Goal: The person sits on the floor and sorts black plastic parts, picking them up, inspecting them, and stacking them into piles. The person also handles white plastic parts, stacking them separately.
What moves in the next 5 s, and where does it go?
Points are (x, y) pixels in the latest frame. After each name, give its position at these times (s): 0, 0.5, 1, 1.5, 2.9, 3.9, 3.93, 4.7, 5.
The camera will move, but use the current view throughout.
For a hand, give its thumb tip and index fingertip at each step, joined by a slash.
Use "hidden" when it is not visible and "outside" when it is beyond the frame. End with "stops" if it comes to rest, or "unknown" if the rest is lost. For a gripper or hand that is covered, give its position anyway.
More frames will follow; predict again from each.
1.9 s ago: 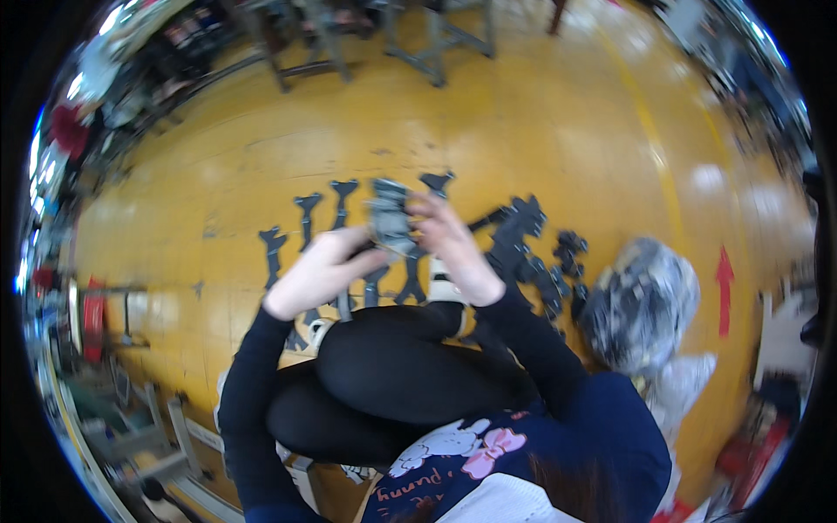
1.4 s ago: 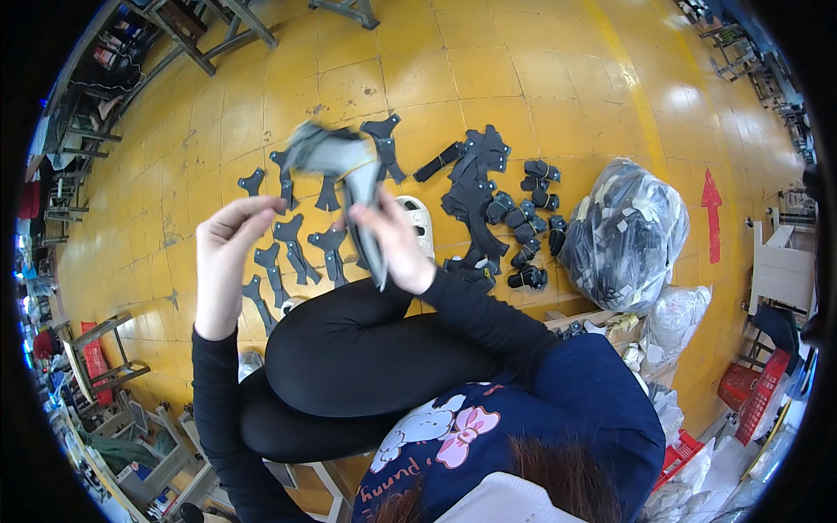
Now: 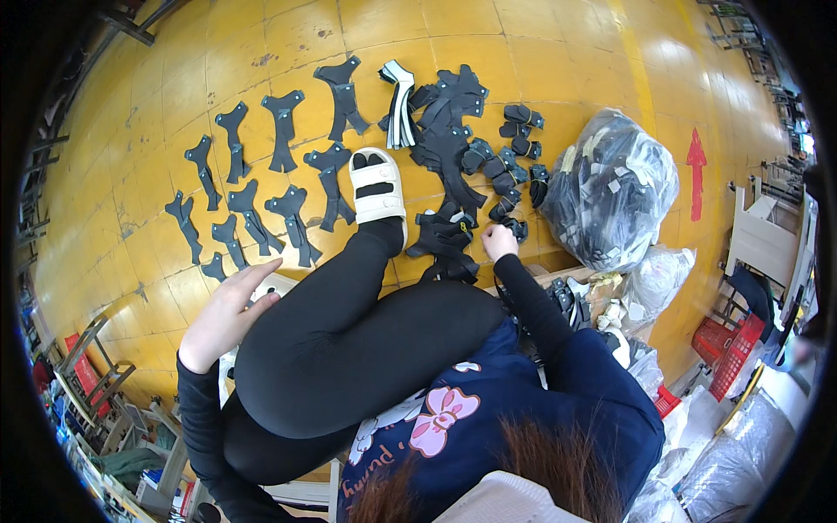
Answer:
stack of small black tabs: hidden hidden hidden hidden (299, 238) (263, 232) (262, 232) (250, 214) (279, 175)
left hand: (275, 298)/(274, 262) (267, 292)/(265, 256) (284, 276)/(279, 242) (290, 262)/(290, 246) (308, 234)/(298, 238) (271, 230)/(262, 237) (270, 231)/(261, 238) (251, 207)/(251, 203) (263, 174)/(280, 161)
right hand: (483, 231)/(485, 231) (483, 225)/(485, 228) (414, 243)/(416, 240) (366, 172)/(369, 169) (350, 114)/(347, 107) (363, 96)/(358, 83) (362, 96)/(357, 83) (323, 110)/(325, 100) (294, 144)/(288, 140)

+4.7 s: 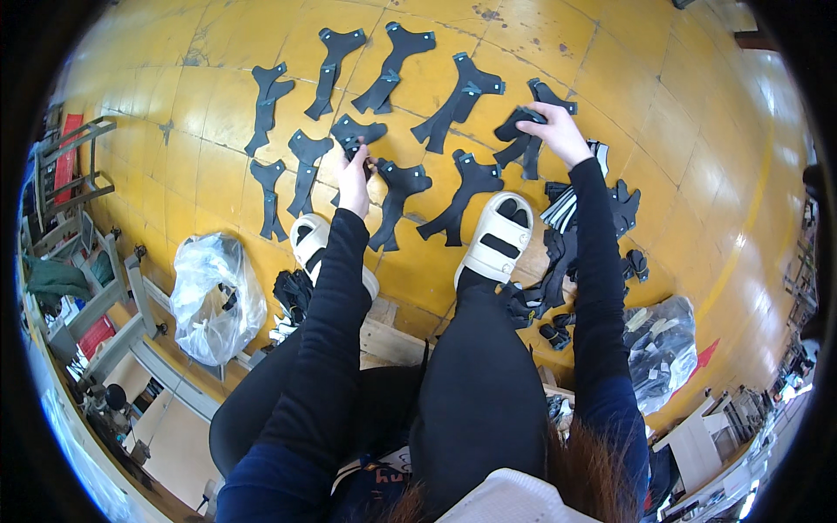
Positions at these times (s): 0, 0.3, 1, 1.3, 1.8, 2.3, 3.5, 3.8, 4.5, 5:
stack of small black tabs: (354, 152) (428, 150) (427, 154) (426, 151) (457, 168) (505, 191) (520, 205) (521, 204) (517, 206) (515, 202)
left hand: (361, 146)/(362, 140) (412, 137)/(438, 136) (439, 154)/(439, 153) (422, 146)/(433, 145) (462, 189)/(469, 166) (333, 164)/(320, 151) (283, 208)/(267, 205) (287, 207)/(269, 205) (282, 173)/(272, 172) (401, 91)/(388, 76)
right hand: (518, 127)/(522, 113) (478, 145)/(471, 130) (473, 99)/(485, 80) (471, 107)/(482, 92) (469, 167)/(473, 143) (505, 192)/(512, 168) (517, 209)/(527, 188) (518, 209)/(528, 187) (516, 210)/(527, 190) (512, 208)/(522, 184)

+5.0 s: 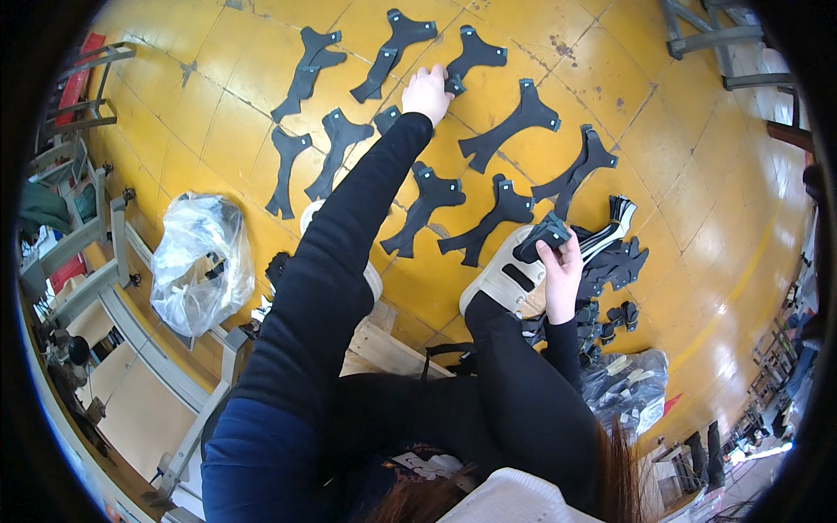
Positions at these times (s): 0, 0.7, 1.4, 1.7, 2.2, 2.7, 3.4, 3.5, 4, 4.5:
stack of small black tabs: (543, 238) (539, 258) (536, 255) (537, 255) (531, 254) (529, 196) (533, 269) (534, 260) (528, 251) (507, 166)
left hand: (450, 96)/(441, 77) (392, 65)/(376, 49) (396, 72)/(383, 57) (371, 59)/(356, 54) (323, 74)/(301, 68) (519, 159)/(529, 157) (540, 294)/(540, 251) (543, 285)/(540, 241) (541, 271)/(540, 229) (491, 179)/(514, 142)
right hand: (540, 244)/(553, 223) (536, 265)/(550, 238) (533, 262)/(545, 238) (539, 262)/(550, 239) (530, 260)/(541, 237) (535, 207)/(541, 186) (514, 278)/(549, 247) (517, 276)/(548, 243) (511, 265)/(535, 240) (499, 178)/(519, 144)

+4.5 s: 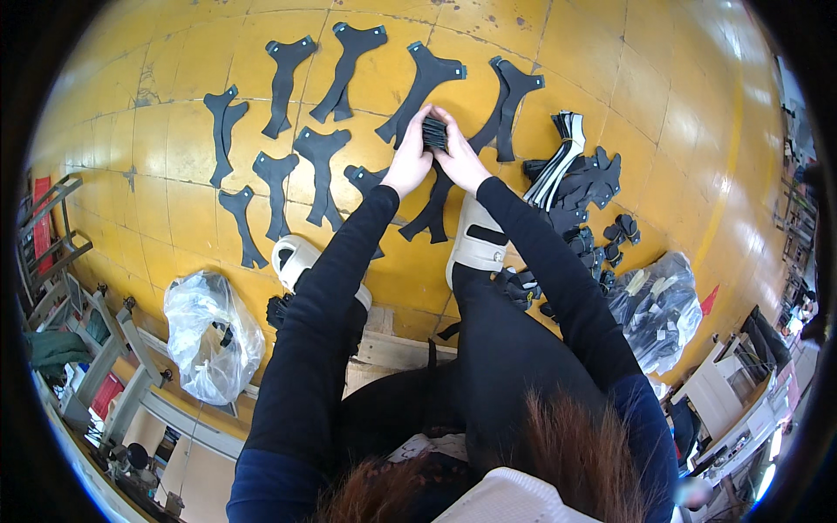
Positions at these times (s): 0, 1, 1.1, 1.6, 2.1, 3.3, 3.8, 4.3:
stack of small black tabs: (434, 133) (432, 137) (431, 131) (429, 134) (409, 163) (413, 147) stops
left hand: (426, 152)/(430, 108) (437, 152)/(432, 118) (442, 147)/(434, 114) (444, 151)/(429, 120) (420, 172)/(406, 143) (407, 145)/(414, 133) (397, 141)/(407, 132) (396, 142)/(408, 134)
right hand: (432, 148)/(437, 108) (437, 138)/(445, 116) (433, 137)/(456, 108) (473, 122)/(515, 98) (413, 182)/(416, 141) (426, 145)/(419, 129) (434, 144)/(427, 130) (425, 156)/(425, 138)

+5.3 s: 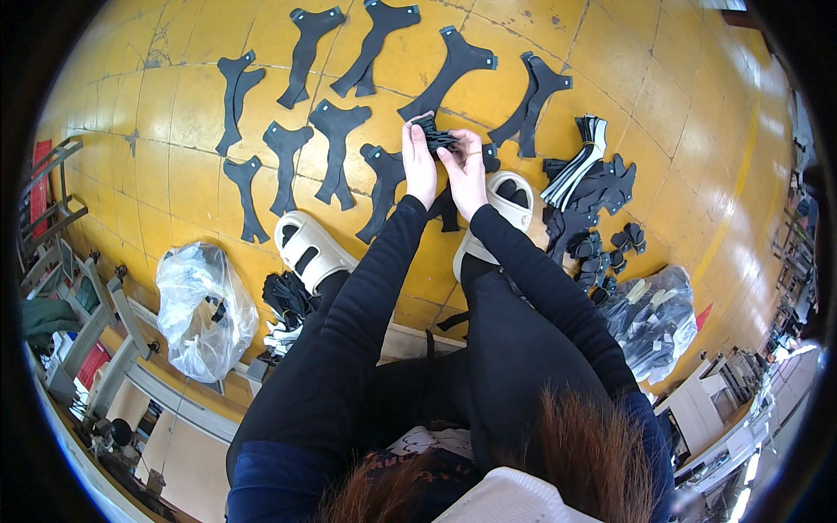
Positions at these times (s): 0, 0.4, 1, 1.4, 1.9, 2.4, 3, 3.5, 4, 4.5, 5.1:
stack of small black tabs: (435, 137) (433, 137) (435, 137) (436, 137) (438, 141) (448, 132) (439, 129) (445, 134) (441, 129) (409, 126) (426, 143)
second stack of small black tabs: hidden hidden hidden hidden hidden hidden hidden hidden hidden (482, 132) (507, 106)
left hand: (414, 125)/(428, 118) (414, 125)/(429, 119) (412, 125)/(428, 119) (419, 124)/(433, 120) (408, 123)/(429, 123) (429, 120)/(434, 108) (415, 112)/(430, 115) (418, 117)/(437, 121) (402, 110)/(426, 105) (379, 115)/(394, 110) (406, 125)/(415, 120)
right hand: (440, 151)/(450, 136) (441, 154)/(448, 145) (444, 145)/(450, 126) (448, 141)/(442, 133) (459, 139)/(452, 133) (469, 129)/(462, 122) (448, 134)/(443, 126) (464, 136)/(455, 132) (488, 124)/(478, 115) (505, 119)/(496, 114) (464, 126)/(474, 104)

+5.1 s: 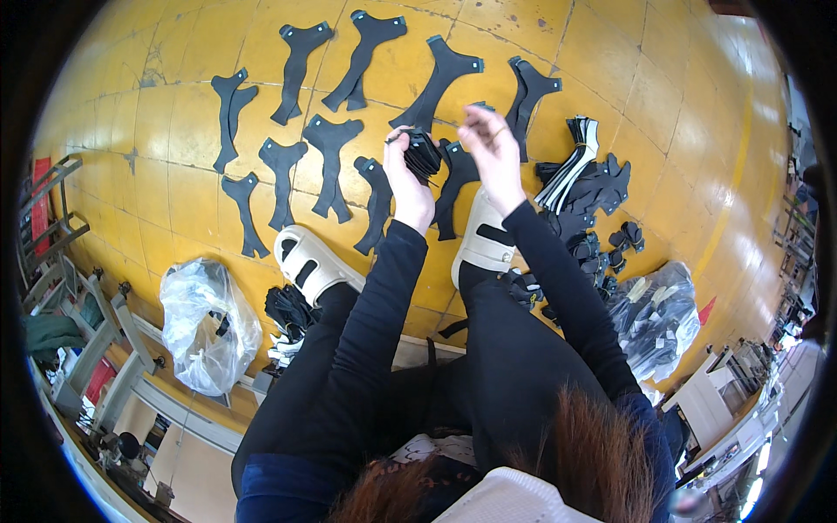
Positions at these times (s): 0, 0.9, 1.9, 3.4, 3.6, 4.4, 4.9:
stack of small black tabs: (420, 153) (447, 164) (427, 154) (460, 159) (467, 159) (465, 138) (459, 143)
left hand: (400, 136)/(408, 130) (438, 141)/(439, 137) (402, 131)/(409, 127) (482, 167)/(483, 137) (488, 168)/(489, 138) (487, 151)/(478, 118) (465, 140)/(469, 116)
right hand: (457, 135)/(466, 112) (462, 152)/(463, 142) (494, 115)/(494, 114) (455, 198)/(468, 110) (454, 203)/(475, 119) (493, 145)/(498, 138) (503, 152)/(507, 149)

